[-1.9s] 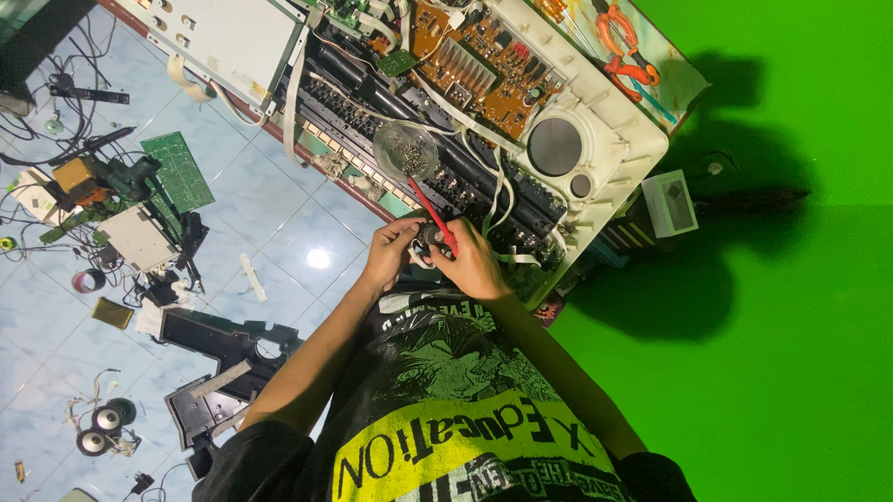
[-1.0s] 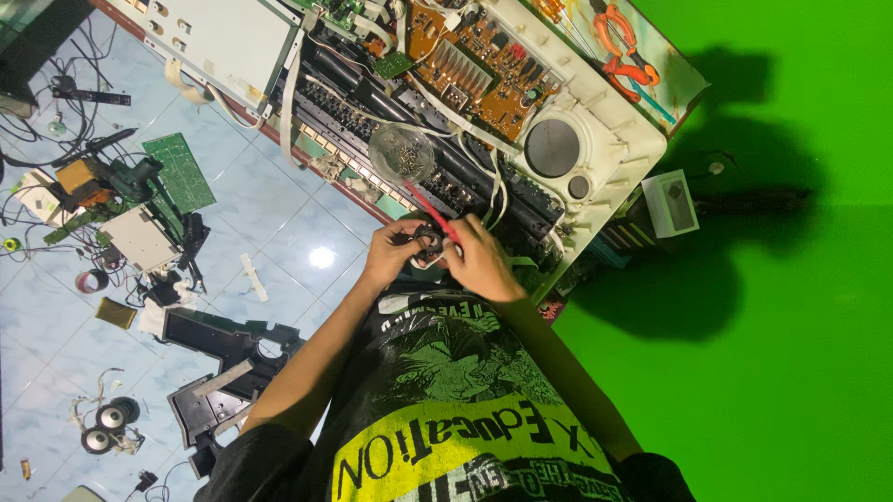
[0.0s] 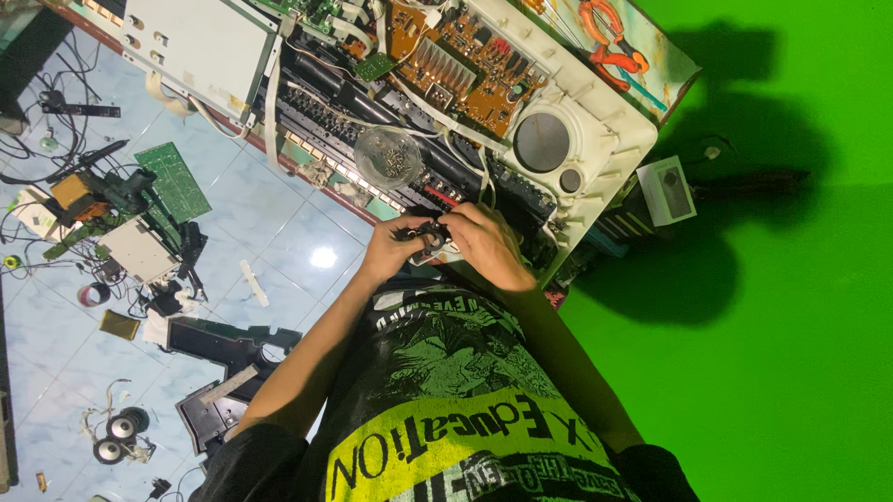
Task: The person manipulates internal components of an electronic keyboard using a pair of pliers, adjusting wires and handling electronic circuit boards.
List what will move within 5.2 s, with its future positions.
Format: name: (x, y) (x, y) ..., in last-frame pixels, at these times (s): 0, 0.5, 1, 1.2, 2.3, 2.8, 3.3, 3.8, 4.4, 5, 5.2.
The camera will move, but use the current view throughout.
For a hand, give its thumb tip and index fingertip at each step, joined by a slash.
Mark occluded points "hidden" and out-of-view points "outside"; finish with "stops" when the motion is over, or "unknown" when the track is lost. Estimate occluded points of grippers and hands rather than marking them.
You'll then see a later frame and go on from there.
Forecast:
red screwdriver with yellow end: (449, 202) (481, 206) stops
small black plastic wheel assembly: (426, 234) (422, 242) (416, 232) (412, 229) (409, 245) (410, 245) (415, 244) (431, 257) (440, 259) stops
left hand: (429, 238)/(431, 223) (426, 244)/(426, 232) (421, 235)/(423, 220) (414, 234)/(416, 222) (419, 247)/(418, 238) (421, 248)/(419, 236) (419, 252)/(423, 235) (436, 262)/(437, 246) stops
right hand: (451, 230)/(444, 220) (441, 252)/(434, 234) (433, 228)/(433, 222) (430, 221)/(429, 213) (430, 195)/(426, 192) (428, 197)/(427, 193) (423, 195)/(428, 181) (448, 246)/(450, 239) (467, 258)/(464, 247) (459, 269)/(455, 261) (456, 275)/(454, 268)

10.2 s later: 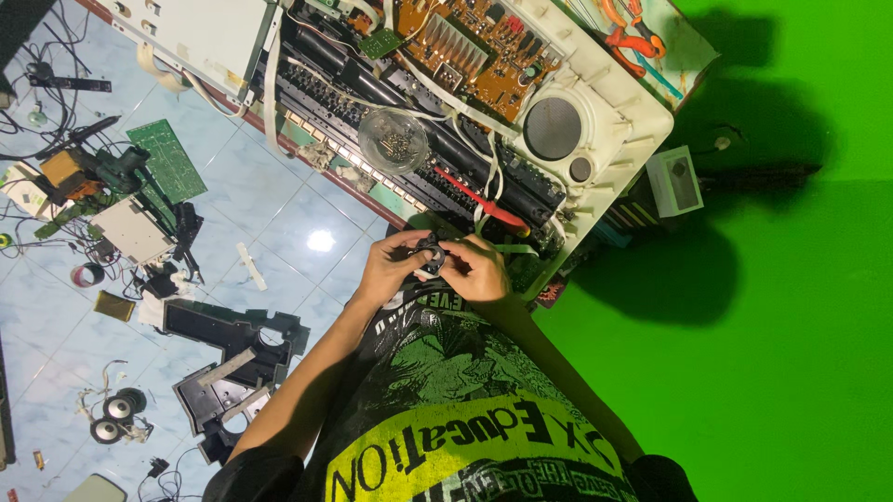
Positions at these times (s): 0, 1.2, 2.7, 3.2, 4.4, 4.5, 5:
right hand: (448, 261)/(444, 242) (429, 276)/(425, 266) (428, 279)/(422, 268) (429, 278)/(422, 268) (434, 244)/(435, 233) stops

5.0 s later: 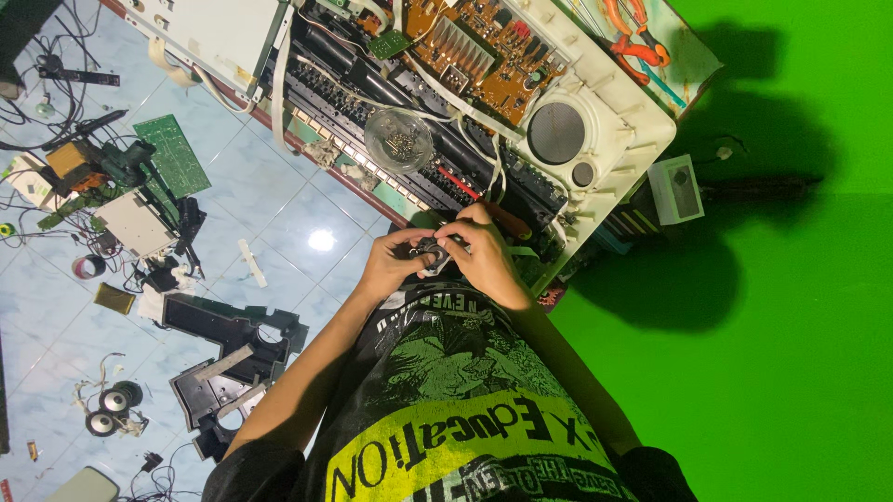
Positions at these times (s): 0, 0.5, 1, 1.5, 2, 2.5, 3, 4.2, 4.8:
red screwdriver with yellow end: (480, 199) (480, 199) (480, 199) (480, 199) (480, 199) (486, 205) (455, 230) (438, 311) (435, 305)
small black plastic wheel assembly: (428, 254) (429, 253) (428, 252) (428, 249) (426, 247) (422, 249) (423, 240) (411, 254) (407, 256)
left hand: (432, 258)/(435, 234) (433, 259)/(435, 235) (432, 258)/(433, 235) (430, 256)/(431, 231) (428, 253)/(428, 230) (425, 254)/(427, 232) (427, 246)/(427, 227) (412, 261)/(414, 241) (408, 266)/(410, 243)
right hand: (442, 242)/(443, 234) (438, 240)/(444, 231) (437, 238)/(443, 230) (443, 236)/(446, 230) (470, 236)/(472, 220) (495, 227)/(495, 212) (456, 249)/(469, 218) (440, 309)/(435, 284) (437, 303)/(430, 280)

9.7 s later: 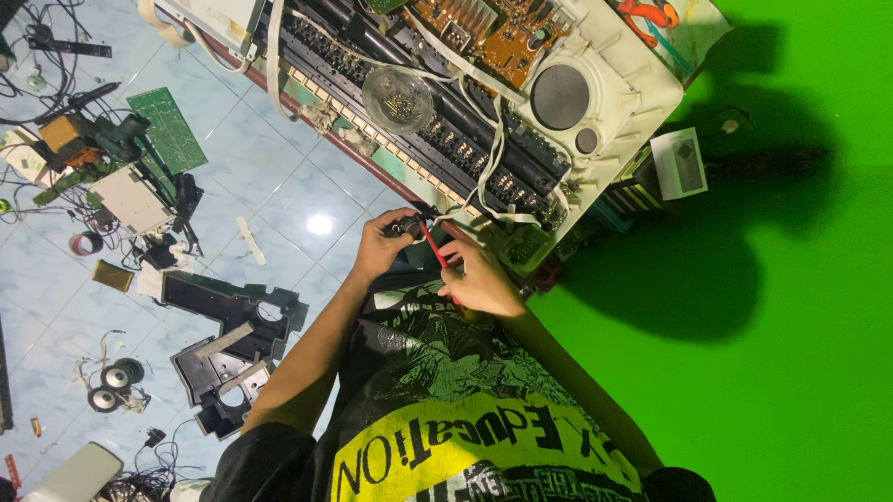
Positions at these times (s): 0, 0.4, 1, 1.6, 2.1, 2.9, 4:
red screwdriver with yellow end: (445, 268) (444, 266) (443, 238) (426, 251) (432, 249) (439, 244) (447, 235)
left hand: (411, 237)/(413, 216) (412, 237)/(415, 217) (408, 228)/(410, 208) (414, 232)/(416, 211) (415, 233)/(416, 209) (419, 234)/(420, 209) (421, 220)/(415, 202)
right hand: (445, 275)/(442, 257) (441, 274)/(450, 263) (452, 262)/(461, 235) (423, 267)/(416, 238) (430, 261)/(419, 222) (429, 254)/(429, 231) (438, 249)/(443, 229)

